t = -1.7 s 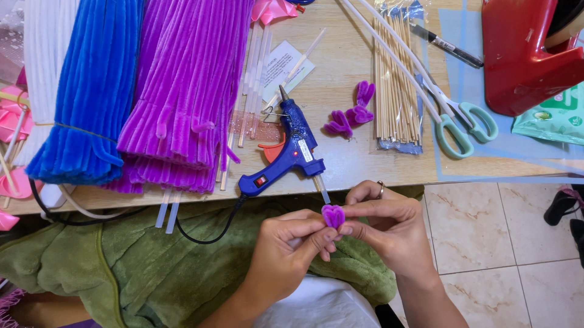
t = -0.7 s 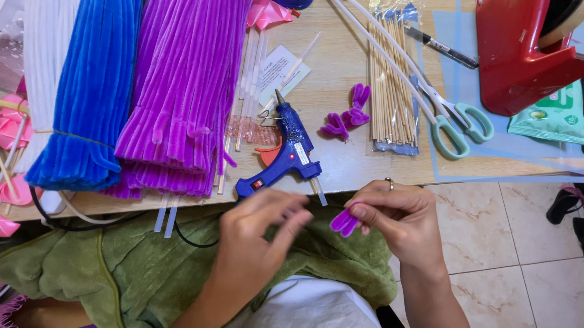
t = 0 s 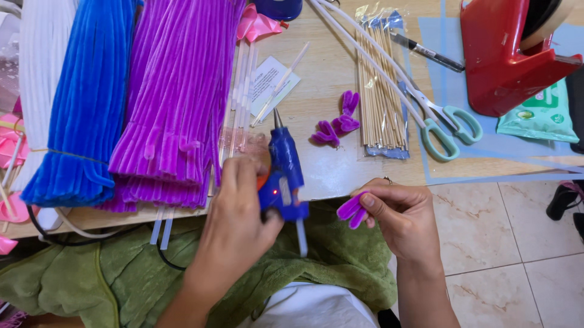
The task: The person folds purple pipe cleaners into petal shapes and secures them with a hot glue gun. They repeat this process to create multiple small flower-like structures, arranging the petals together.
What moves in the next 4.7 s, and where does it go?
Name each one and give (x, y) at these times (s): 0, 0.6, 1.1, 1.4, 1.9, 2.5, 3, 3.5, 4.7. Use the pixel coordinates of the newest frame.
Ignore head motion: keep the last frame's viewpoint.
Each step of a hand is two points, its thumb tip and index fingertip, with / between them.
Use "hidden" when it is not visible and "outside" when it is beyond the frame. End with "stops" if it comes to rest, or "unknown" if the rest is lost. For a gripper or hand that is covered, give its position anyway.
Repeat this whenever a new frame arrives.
blue hot glue gun: (283, 182) (273, 270) (275, 270) (267, 265) (269, 269) (274, 272) (279, 278) (278, 269) (286, 166)
folded purple pipe cleaner flower: (353, 210) (348, 208) (347, 209) (343, 211) (345, 209) (341, 207) (339, 207) (340, 210) (349, 230)
left hand: (282, 205)/(262, 169) (293, 292)/(269, 265) (292, 292)/(269, 263) (284, 284)/(263, 262) (284, 289)/(264, 265) (292, 294)/(265, 269) (298, 301)/(270, 275) (294, 280)/(267, 274) (333, 231)/(343, 222)
right hand: (361, 198)/(354, 196) (355, 197)/(342, 199) (353, 199)/(342, 200) (350, 202)/(339, 203) (352, 198)/(340, 204) (348, 195)/(334, 199) (350, 198)/(343, 195) (351, 201)/(346, 193) (353, 221)/(346, 215)

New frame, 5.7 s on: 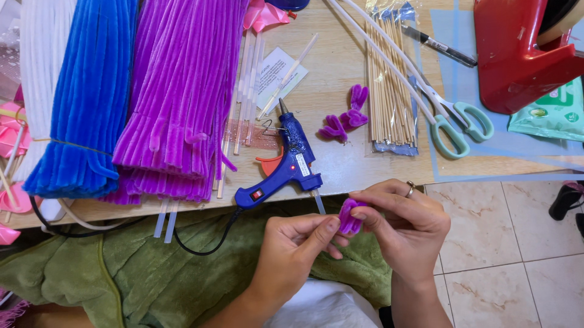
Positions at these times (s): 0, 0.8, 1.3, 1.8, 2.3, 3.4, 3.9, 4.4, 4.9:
folded purple pipe cleaner flower: (350, 217) (346, 214) (339, 209) (339, 214) (341, 214) (319, 228) (331, 248) (328, 244) (329, 235)
left hand: (337, 222)/(350, 224) (334, 224)/(349, 224) (325, 222)/(334, 215) (325, 224)/(332, 216) (332, 232)/(337, 220) (329, 237)/(327, 244) (334, 263)/(335, 265) (333, 257)/(329, 258) (340, 254)/(318, 250)
right hand: (352, 208)/(356, 196) (356, 235)/(355, 186) (361, 236)/(334, 211) (347, 230)/(343, 214) (336, 229)/(337, 217) (344, 249)/(323, 225) (339, 259)/(333, 245) (335, 258)/(327, 248) (328, 242)/(323, 238)

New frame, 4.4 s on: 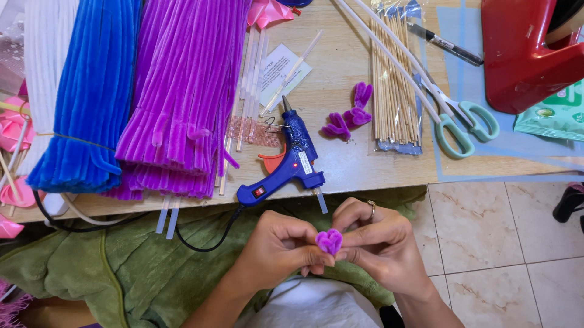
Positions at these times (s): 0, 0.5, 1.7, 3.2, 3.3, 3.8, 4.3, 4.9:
folded purple pipe cleaner flower: (329, 241) (331, 232) (323, 232) (334, 227) (336, 232) (334, 217) (343, 222) (345, 226)
left hand: (334, 254)/(331, 256) (342, 252)/(320, 248) (324, 244)/(314, 235) (335, 238)/(336, 218) (337, 245)/(341, 230) (331, 223)/(333, 215) (339, 228)/(335, 224) (343, 243)/(343, 223)
right hand: (336, 255)/(328, 245) (330, 239)/(324, 236) (321, 245)/(316, 237) (336, 238)/(325, 243) (336, 242)/(326, 243) (338, 224)/(336, 219) (351, 224)/(357, 218) (347, 226)/(345, 212)

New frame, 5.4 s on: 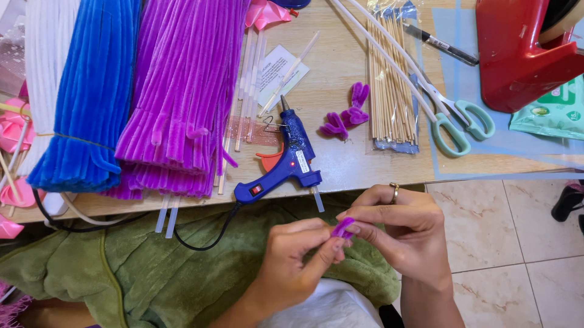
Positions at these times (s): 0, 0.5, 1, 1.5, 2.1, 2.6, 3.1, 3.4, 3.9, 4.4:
folded purple pipe cleaner flower: (343, 229) (338, 225) (347, 232) (335, 211) (329, 226) (339, 202) (336, 216) (332, 231) (346, 230) (381, 276)
left hand: (342, 240)/(344, 257) (331, 237)/(331, 263) (335, 246)/(345, 254) (324, 229)/(327, 242) (333, 245)/(332, 264) (328, 240)/(328, 230) (332, 232)/(331, 222) (333, 239)/(332, 232) (335, 228)/(334, 210) (350, 262)/(359, 256)
right hand: (346, 225)/(343, 218) (363, 222)/(350, 197) (350, 228)/(339, 215) (330, 237)/(330, 221) (330, 239)/(324, 233) (343, 217)/(338, 211) (337, 227)/(334, 219) (336, 238)/(334, 232) (342, 227)/(340, 218) (356, 266)/(356, 261)

